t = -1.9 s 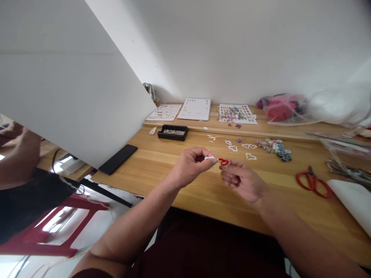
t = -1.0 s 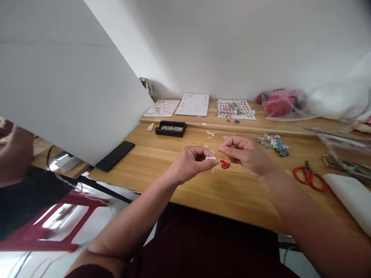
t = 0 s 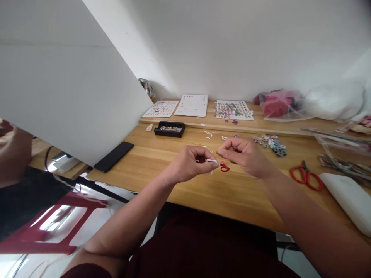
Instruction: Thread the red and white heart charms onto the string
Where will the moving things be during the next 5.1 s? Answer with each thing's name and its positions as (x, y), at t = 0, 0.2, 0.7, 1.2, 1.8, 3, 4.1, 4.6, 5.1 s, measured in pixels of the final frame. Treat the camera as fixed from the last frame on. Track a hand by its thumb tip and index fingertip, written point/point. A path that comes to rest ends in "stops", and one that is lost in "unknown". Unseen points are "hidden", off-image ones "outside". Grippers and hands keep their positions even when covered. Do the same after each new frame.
red and white heart charms: (219, 164) (214, 155) (212, 159) (212, 153) (203, 147) (207, 155) (212, 166) (205, 150) (216, 168)
left hand: (221, 166)/(215, 166) (216, 155)/(210, 157) (214, 159)/(209, 161) (214, 153)/(207, 156) (205, 147)/(200, 151) (208, 156)/(204, 159) (214, 166)/(209, 167) (206, 149)/(202, 152) (217, 167)/(212, 169)
right hand: (217, 152)/(223, 157) (217, 159)/(223, 162) (219, 161)/(225, 167) (215, 160)/(219, 163) (211, 163)/(211, 164) (218, 164)/(215, 166) (216, 154)/(217, 159) (212, 163)/(216, 170) (215, 154)/(221, 160)

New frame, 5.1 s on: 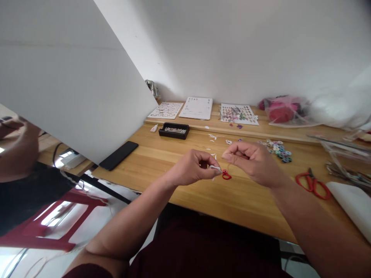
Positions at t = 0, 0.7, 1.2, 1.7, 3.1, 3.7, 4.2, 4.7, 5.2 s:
red and white heart charms: (221, 171) (215, 157) (215, 158) (217, 162) (220, 161) (217, 158) (214, 158) (219, 168) (211, 156)
left hand: (223, 171)/(217, 172) (214, 157)/(208, 159) (215, 159)/(209, 162) (216, 161)/(213, 164) (221, 164)/(216, 166) (217, 157)/(212, 162) (216, 157)/(211, 160) (220, 166)/(215, 169) (212, 155)/(206, 158)
right hand: (222, 157)/(227, 163) (220, 167)/(222, 170) (224, 168)/(228, 149) (216, 165)/(216, 154) (220, 160)/(221, 163) (219, 165)/(221, 161) (217, 171)/(218, 177) (221, 157)/(221, 160) (217, 170)/(220, 175)

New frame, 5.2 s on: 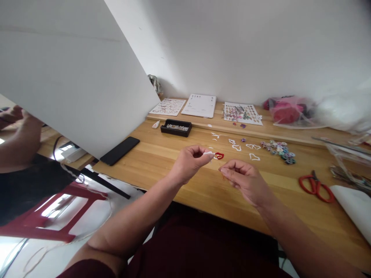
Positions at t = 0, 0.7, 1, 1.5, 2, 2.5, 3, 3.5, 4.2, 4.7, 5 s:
red and white heart charms: (215, 154) (222, 162) (217, 156) (219, 163) (220, 155) (216, 145) (231, 136) (229, 109) (239, 117) (230, 104) (226, 105)
left hand: (217, 153)/(210, 157) (223, 162)/(215, 164) (218, 155)/(211, 157) (220, 164)/(215, 164) (221, 155)/(213, 157) (217, 144)/(213, 147) (231, 136)/(225, 138) (230, 108)/(223, 111) (239, 115)/(233, 118) (231, 103)/(224, 107) (227, 104)/(222, 108)
right hand: (222, 169)/(224, 174) (220, 158)/(222, 161) (219, 167)/(221, 171) (224, 164)/(225, 168) (220, 159)/(223, 160) (220, 152)/(222, 156) (231, 130)/(232, 135) (229, 118)/(232, 124) (237, 110)/(238, 115) (231, 112)/(234, 118) (228, 113)/(232, 119)

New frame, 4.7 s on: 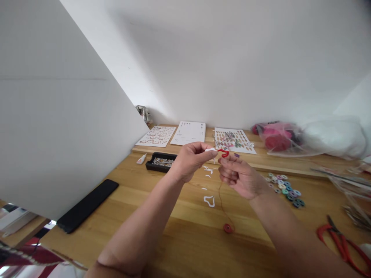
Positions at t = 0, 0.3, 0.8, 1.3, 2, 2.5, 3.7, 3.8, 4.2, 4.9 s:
red and white heart charms: (219, 151) (215, 149) (225, 174) (220, 154) (214, 168) (220, 166) (217, 164) (216, 158) (211, 154) (217, 162)
left hand: (220, 151)/(213, 153) (215, 149)/(210, 151) (224, 172)/(220, 172) (219, 154)/(215, 156) (210, 167)/(214, 171) (220, 165)/(215, 165) (217, 163)/(213, 163) (217, 158)/(212, 160) (211, 154)/(207, 156) (217, 161)/(213, 162)
right hand: (221, 161)/(226, 165) (218, 162)/(223, 167) (227, 162)/(229, 166) (220, 163)/(229, 169) (218, 165)/(223, 169) (218, 164)/(222, 168) (218, 166)/(221, 168) (216, 166)/(221, 169) (214, 164)/(218, 169) (218, 166)/(222, 168)

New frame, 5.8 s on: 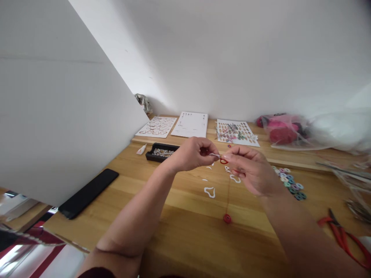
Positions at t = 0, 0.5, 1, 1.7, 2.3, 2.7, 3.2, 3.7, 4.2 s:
red and white heart charms: (220, 158) (224, 153) (221, 146) (224, 144) (225, 145) (227, 147) (224, 144) (223, 148) (224, 150)
left hand: (218, 159)/(216, 158) (223, 153)/(219, 153) (222, 150)/(218, 147) (225, 150)/(221, 147) (224, 149)/(224, 146) (228, 151)/(224, 148) (227, 151)/(219, 147) (227, 156)/(217, 152) (230, 161)/(217, 158)
right hand: (223, 156)/(226, 160) (225, 156)/(229, 157) (220, 154)/(223, 157) (222, 153)/(226, 157) (224, 154)/(228, 157) (223, 156)/(225, 156) (219, 155)/(218, 153) (225, 150)/(225, 145) (222, 153)/(221, 153)

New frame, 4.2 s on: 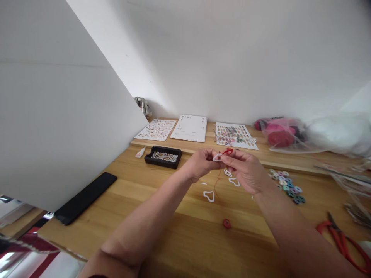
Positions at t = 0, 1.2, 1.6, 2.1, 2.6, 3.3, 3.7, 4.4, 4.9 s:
red and white heart charms: (223, 154) (222, 155) (222, 156) (222, 157) (226, 152) (228, 151) (230, 152) (226, 155) (224, 155)
left hand: (229, 165)/(216, 162) (229, 169)/(220, 163) (227, 171)/(222, 163) (228, 171)/(223, 164) (226, 162)/(218, 159) (226, 157)/(218, 157) (226, 158)/(219, 158) (214, 158)/(212, 158) (215, 156)/(216, 157)
right hand: (221, 157)/(220, 157) (221, 157)/(223, 160) (221, 158)/(223, 159) (220, 158)/(223, 161) (225, 151)/(228, 155) (226, 148)/(232, 154) (228, 147)/(234, 156) (222, 152)/(232, 159) (224, 152)/(230, 158)

